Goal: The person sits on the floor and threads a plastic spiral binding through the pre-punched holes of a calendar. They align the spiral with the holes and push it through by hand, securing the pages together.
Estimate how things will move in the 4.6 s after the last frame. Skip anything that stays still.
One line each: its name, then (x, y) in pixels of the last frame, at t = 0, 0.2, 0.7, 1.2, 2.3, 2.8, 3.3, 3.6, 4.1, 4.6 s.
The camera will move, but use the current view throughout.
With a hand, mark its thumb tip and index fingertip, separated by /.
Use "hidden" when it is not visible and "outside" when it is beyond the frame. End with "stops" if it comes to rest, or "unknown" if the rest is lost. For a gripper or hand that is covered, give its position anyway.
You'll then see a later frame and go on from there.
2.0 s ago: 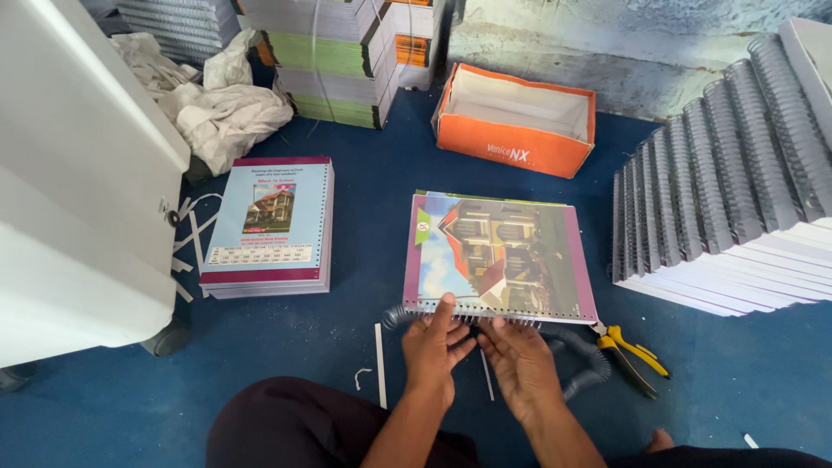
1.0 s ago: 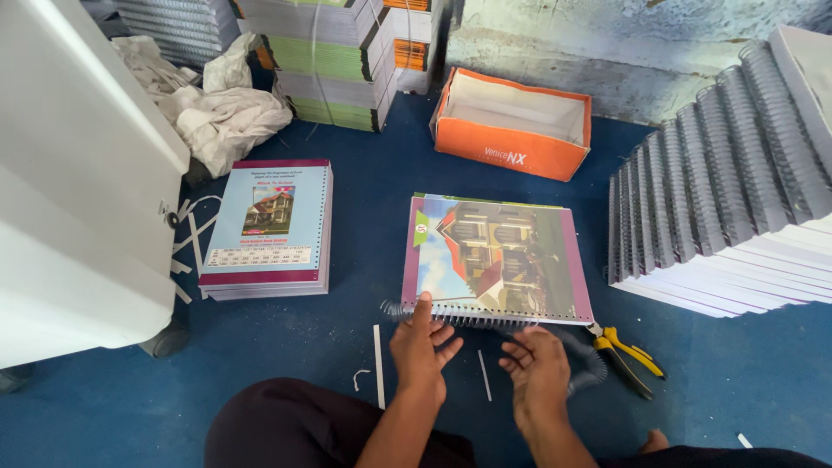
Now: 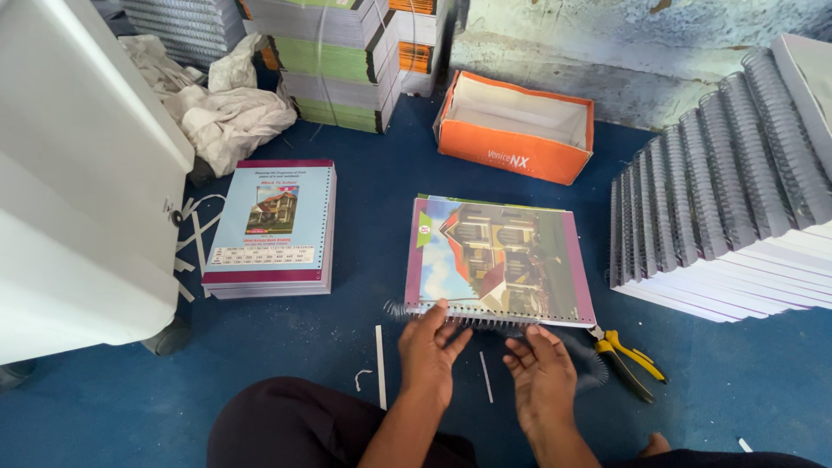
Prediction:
left hand: (440, 304)/(441, 308) (459, 315)/(452, 310) (455, 307)/(455, 313) (454, 312)/(450, 315) (463, 315)/(459, 313) (452, 315)/(447, 311) (452, 304)/(449, 315) (457, 315)/(451, 310) (459, 308)/(457, 316) (441, 308)/(436, 317)
right hand: (534, 331)/(534, 328) (545, 329)/(540, 328) (546, 323)/(530, 329) (549, 316)/(527, 321) (524, 317)/(509, 317) (510, 317)/(504, 327) (501, 326)/(505, 324) (506, 318)/(502, 329) (503, 326)/(502, 320) (509, 321)/(502, 322)

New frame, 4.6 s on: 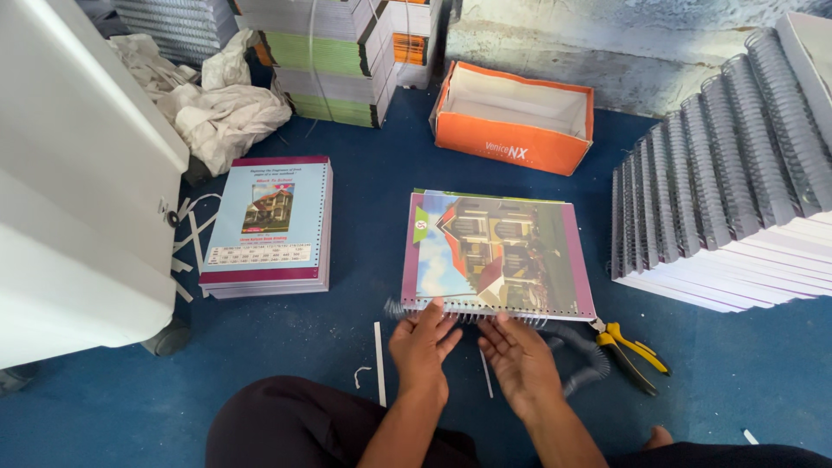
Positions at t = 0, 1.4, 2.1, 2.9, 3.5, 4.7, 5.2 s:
left hand: (438, 303)/(433, 312) (421, 291)/(436, 307) (460, 314)/(454, 305) (458, 311)/(453, 306) (461, 301)/(457, 315) (462, 309)/(457, 309) (447, 301)/(445, 309)
right hand: (506, 315)/(500, 315) (544, 327)/(544, 324) (549, 310)/(531, 325) (552, 307)/(530, 321) (515, 319)/(519, 305) (513, 306)/(505, 322) (509, 305)/(505, 319)

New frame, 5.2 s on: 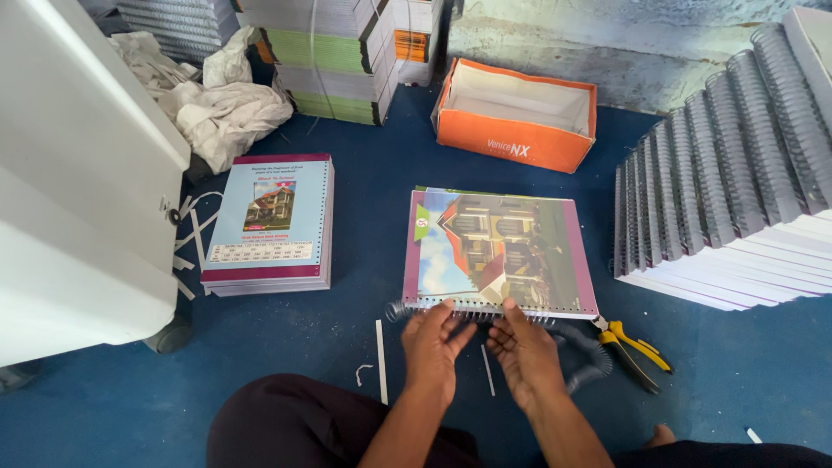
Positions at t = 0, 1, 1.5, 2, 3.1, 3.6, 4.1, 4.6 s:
left hand: (447, 299)/(445, 306) (408, 291)/(417, 298) (443, 297)/(434, 305) (468, 311)/(464, 308) (432, 291)/(438, 306) (442, 297)/(437, 306) (442, 295)/(440, 304) (447, 296)/(449, 303)
right hand: (510, 303)/(505, 316) (509, 314)/(511, 308) (516, 307)/(506, 309) (508, 307)/(506, 319) (541, 322)/(539, 321) (552, 329)/(551, 324) (556, 313)/(555, 320) (562, 301)/(537, 323)

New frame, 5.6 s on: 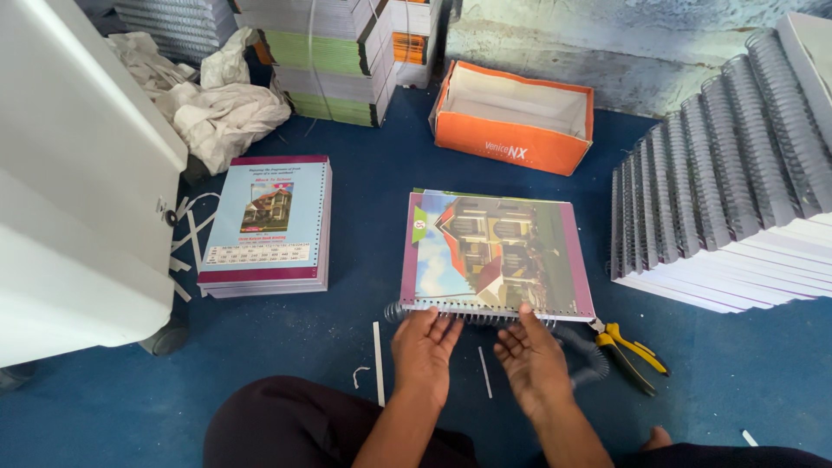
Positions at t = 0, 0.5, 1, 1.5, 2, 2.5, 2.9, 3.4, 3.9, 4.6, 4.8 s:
left hand: (430, 307)/(433, 306) (429, 295)/(434, 311) (408, 300)/(395, 304) (441, 308)/(431, 299) (444, 301)/(438, 308) (463, 313)/(450, 302) (452, 302)/(454, 305) (447, 301)/(447, 313) (422, 304)/(429, 307) (397, 300)/(409, 307) (392, 291)/(409, 311)
right hand: (526, 306)/(518, 318) (505, 324)/(508, 312) (507, 322)/(510, 312) (507, 319)/(512, 312) (499, 322)/(503, 309) (506, 312)/(505, 318) (516, 316)/(516, 315) (518, 317)/(520, 310) (524, 309)/(517, 314) (519, 308)/(512, 317) (523, 314)/(514, 312)

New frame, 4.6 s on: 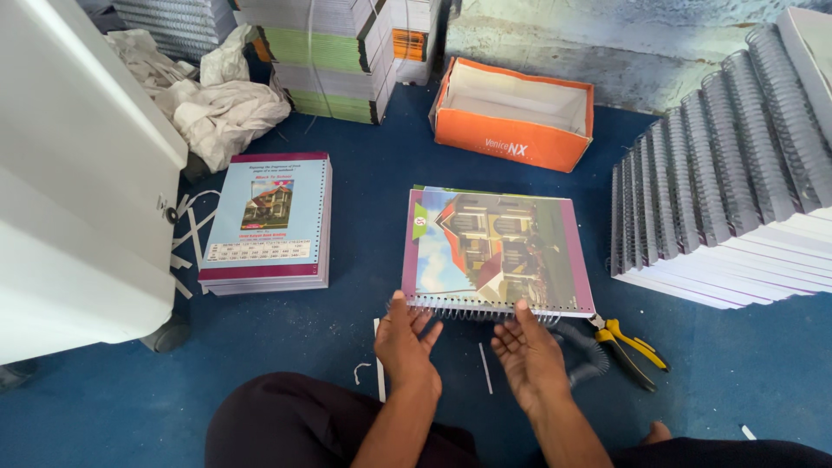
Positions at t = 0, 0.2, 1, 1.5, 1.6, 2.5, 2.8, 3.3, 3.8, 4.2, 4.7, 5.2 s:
left hand: (399, 297)/(411, 304) (394, 288)/(411, 307) (459, 304)/(453, 304) (459, 304)/(452, 305) (458, 303)/(453, 303) (438, 308)/(441, 303) (433, 296)/(433, 306) (415, 301)/(413, 295) (416, 287)/(408, 302) (444, 303)/(427, 301) (468, 311)/(446, 295) (452, 302)/(446, 305)
right hand: (521, 304)/(514, 314) (525, 311)/(515, 309) (556, 324)/(562, 322) (564, 311)/(560, 315) (563, 308)/(555, 314) (540, 308)/(535, 308) (534, 304)/(523, 310) (517, 305)/(512, 313) (510, 313)/(519, 312) (518, 308)/(511, 309) (513, 307)/(512, 314) (525, 313)/(527, 313)

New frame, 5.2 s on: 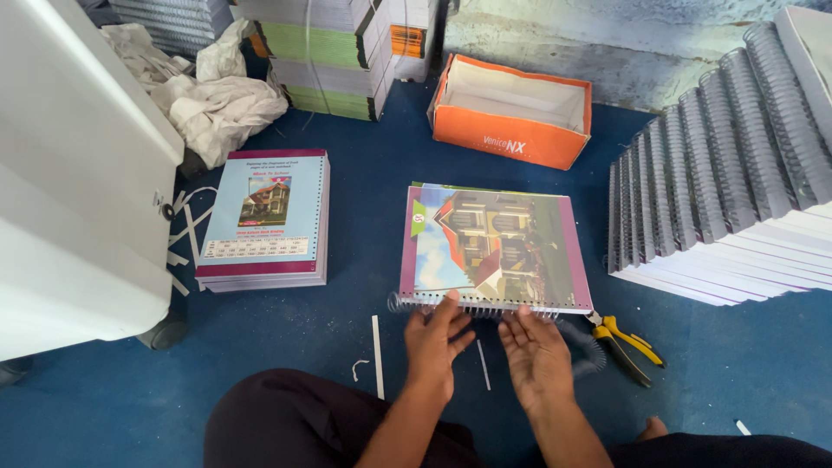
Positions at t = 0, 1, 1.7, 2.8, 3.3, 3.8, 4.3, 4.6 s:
left hand: (453, 298)/(447, 302) (408, 300)/(416, 296) (451, 295)/(451, 305) (448, 290)/(450, 310) (441, 293)/(449, 304) (430, 298)/(429, 306) (414, 296)/(422, 293) (416, 296)/(403, 297)
right hand: (526, 309)/(528, 310) (528, 302)/(522, 310) (541, 302)/(536, 312) (564, 317)/(566, 314) (569, 306)/(562, 311) (576, 299)/(543, 314) (522, 301)/(519, 309) (522, 306)/(514, 303)

